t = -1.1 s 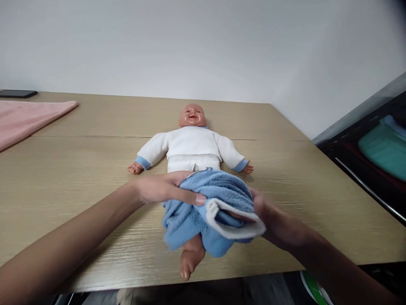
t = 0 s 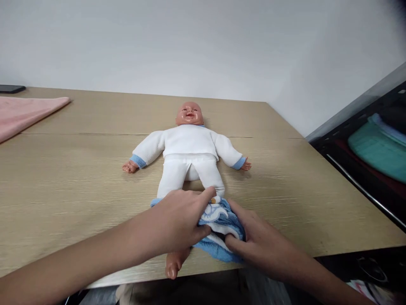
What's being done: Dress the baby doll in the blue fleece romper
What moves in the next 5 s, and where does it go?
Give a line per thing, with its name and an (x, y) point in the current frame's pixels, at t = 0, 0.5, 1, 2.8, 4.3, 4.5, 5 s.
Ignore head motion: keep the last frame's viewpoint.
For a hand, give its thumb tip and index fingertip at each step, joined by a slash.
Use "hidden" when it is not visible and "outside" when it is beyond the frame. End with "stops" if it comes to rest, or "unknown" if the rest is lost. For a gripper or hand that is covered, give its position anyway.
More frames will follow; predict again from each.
blue fleece romper: (216, 227) (215, 232) (217, 221) (206, 198) (194, 183) (194, 174) (195, 175)
left hand: (205, 225)/(213, 205) (203, 235)/(215, 205) (209, 210)/(217, 183) (225, 199)/(216, 184) (177, 156)/(172, 155) (175, 143)/(170, 149) (166, 166)/(169, 155)
right hand: (225, 236)/(213, 216) (228, 246)/(217, 202) (235, 221)/(221, 200) (236, 195)/(223, 178) (207, 150)/(211, 153) (208, 141)/(210, 144) (221, 164)/(217, 160)

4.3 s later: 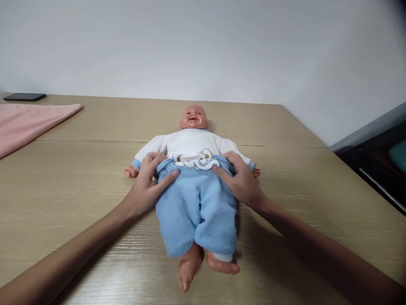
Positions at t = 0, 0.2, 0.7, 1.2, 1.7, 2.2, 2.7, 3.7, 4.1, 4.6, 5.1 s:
baby doll: (194, 169) (195, 169) (196, 169) (198, 169) (201, 183) (198, 178) (198, 176) (200, 170) (199, 173) (203, 177) (198, 174)
blue fleece romper: (197, 202) (197, 190) (199, 191) (200, 190) (205, 206) (199, 201) (199, 198) (205, 192) (201, 195) (208, 196) (199, 193)
left hand: (178, 170)/(173, 168) (178, 156)/(172, 161) (168, 180)/(172, 167) (169, 173)/(163, 177) (170, 168)/(177, 167) (168, 161)/(165, 165) (165, 175)/(169, 169) (169, 166)/(173, 169) (169, 162)/(176, 163) (167, 163)/(174, 164) (159, 154)/(161, 160)
right hand: (213, 165)/(216, 167) (214, 153)/(216, 156) (228, 179)/(224, 174) (225, 168)/(214, 167) (234, 166)/(226, 170) (222, 163)/(225, 167) (223, 172)/(221, 171) (228, 166)/(224, 170) (224, 168)/(219, 159) (238, 163)/(225, 158) (233, 155)/(229, 160)

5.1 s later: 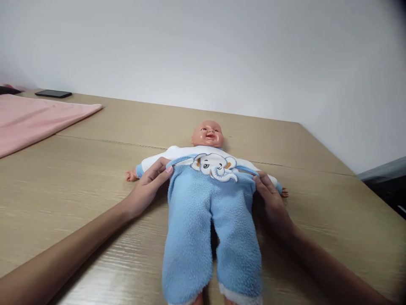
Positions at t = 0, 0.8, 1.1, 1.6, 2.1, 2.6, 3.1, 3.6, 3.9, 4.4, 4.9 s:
baby doll: (211, 190) (204, 187) (205, 188) (198, 186) (201, 190) (203, 190) (208, 192) (211, 192) (213, 192) (213, 189) (213, 188)
blue fleece romper: (213, 213) (208, 210) (202, 210) (193, 203) (197, 212) (206, 212) (212, 214) (217, 215) stops
left hand: (174, 165)/(175, 171) (166, 159)/(167, 160) (168, 163)/(166, 167) (168, 169)/(168, 169) (154, 170)/(153, 169) (165, 152)/(166, 158) (178, 149)/(177, 153) (189, 153)/(186, 154) (189, 150)/(186, 155) (175, 171)/(179, 156) (180, 157)/(185, 156)
right hand: (253, 175)/(247, 179) (207, 146)/(206, 147) (169, 154)/(164, 155) (161, 153)/(157, 149) (176, 162)/(169, 162) (174, 154)/(176, 160) (185, 152)/(188, 154) (186, 149)/(191, 151) (191, 149)/(196, 147) (203, 150)/(204, 146) (192, 146)/(198, 158)

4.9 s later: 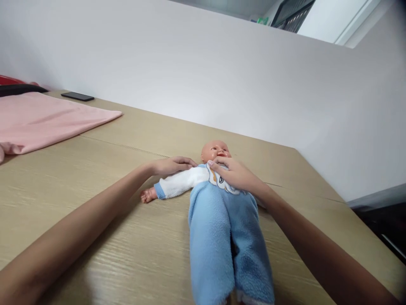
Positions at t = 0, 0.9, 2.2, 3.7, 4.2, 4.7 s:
baby doll: (223, 201) (220, 200) (218, 204) stops
blue fleece romper: (227, 224) (220, 224) (220, 229) (218, 230) stops
left hand: (195, 169)/(197, 169) (207, 162)/(207, 167) (258, 194)/(259, 193) (247, 181)/(237, 182) (238, 170)/(237, 173) (235, 171)/(237, 174)
right hand: (208, 162)/(211, 173) (249, 195)/(249, 193) (269, 188)/(267, 174) (253, 186)/(249, 186) (236, 173)/(233, 173) (234, 170)/(230, 171)

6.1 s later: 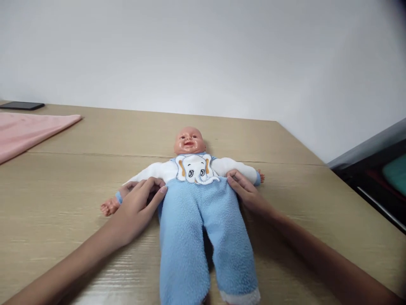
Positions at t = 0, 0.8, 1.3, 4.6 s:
baby doll: (197, 192) (198, 186) (200, 187) (167, 180)
blue fleece romper: (203, 219) (202, 213) (203, 214) (159, 206)
left hand: (167, 188)/(165, 194) (164, 181)/(162, 176) (200, 186)/(201, 184) (147, 149)/(151, 154)
right hand: (227, 177)/(228, 184) (234, 176)/(238, 166) (244, 175)/(252, 162) (184, 162)/(186, 161)

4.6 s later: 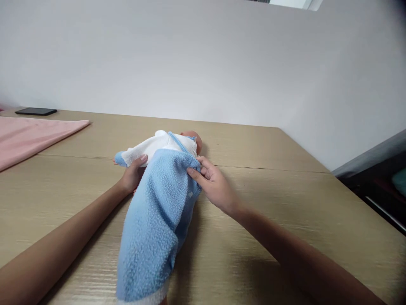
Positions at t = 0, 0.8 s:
right hand: (186, 167)/(187, 166) (194, 182)/(199, 182)

